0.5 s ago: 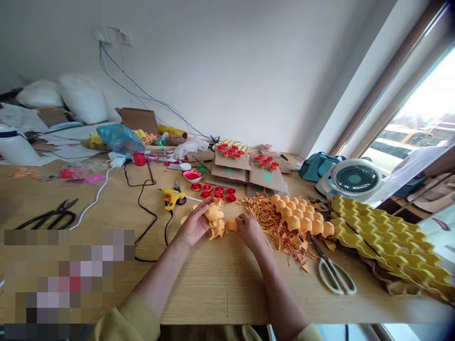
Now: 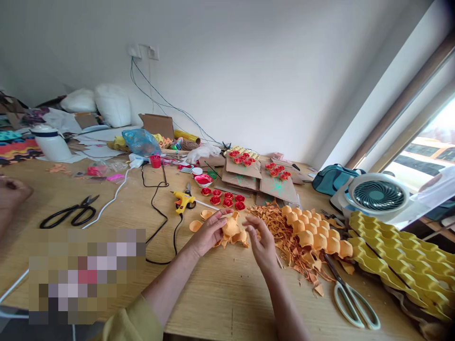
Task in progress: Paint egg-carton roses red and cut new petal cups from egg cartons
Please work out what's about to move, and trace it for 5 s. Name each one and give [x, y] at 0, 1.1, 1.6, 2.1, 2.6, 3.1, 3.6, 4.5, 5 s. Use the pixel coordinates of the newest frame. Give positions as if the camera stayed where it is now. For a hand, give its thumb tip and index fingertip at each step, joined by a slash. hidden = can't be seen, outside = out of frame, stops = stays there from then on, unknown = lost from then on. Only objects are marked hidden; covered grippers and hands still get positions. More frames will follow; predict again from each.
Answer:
larger orange egg-carton piece: [230, 227] [220, 238] [220, 238] [220, 238] [220, 238] [221, 235] [225, 235] [234, 221] [229, 220]
small orange egg-carton piece: [242, 238] [242, 238] [242, 238] [242, 238] [242, 238] [239, 236] [248, 235] [267, 233] [267, 233]
orange petal cup: hidden hidden hidden hidden hidden hidden hidden [229, 221] [223, 210]
left hand: [228, 219]/[231, 211] [217, 205]/[220, 213] [222, 205]/[229, 200] [306, 218]/[311, 225] [296, 235]/[308, 219] [226, 239]/[227, 221] [225, 240]/[231, 226] [228, 227]/[234, 216] [214, 216]/[219, 210]
right hand: [249, 225]/[245, 225] [259, 219]/[261, 216] [261, 222]/[265, 207] [314, 250]/[294, 216] [304, 229]/[288, 207] [248, 240]/[246, 227] [252, 239]/[251, 228] [327, 272]/[327, 268] [351, 296]/[360, 306]

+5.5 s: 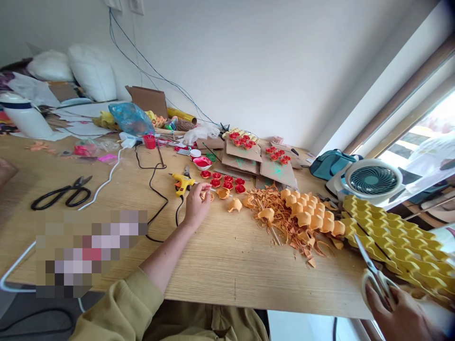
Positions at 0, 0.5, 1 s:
white-handled scissors: [294, 243] [236, 213] [246, 214]
left hand: [207, 192]/[212, 187] [199, 184]/[205, 190] [185, 178]/[192, 181]

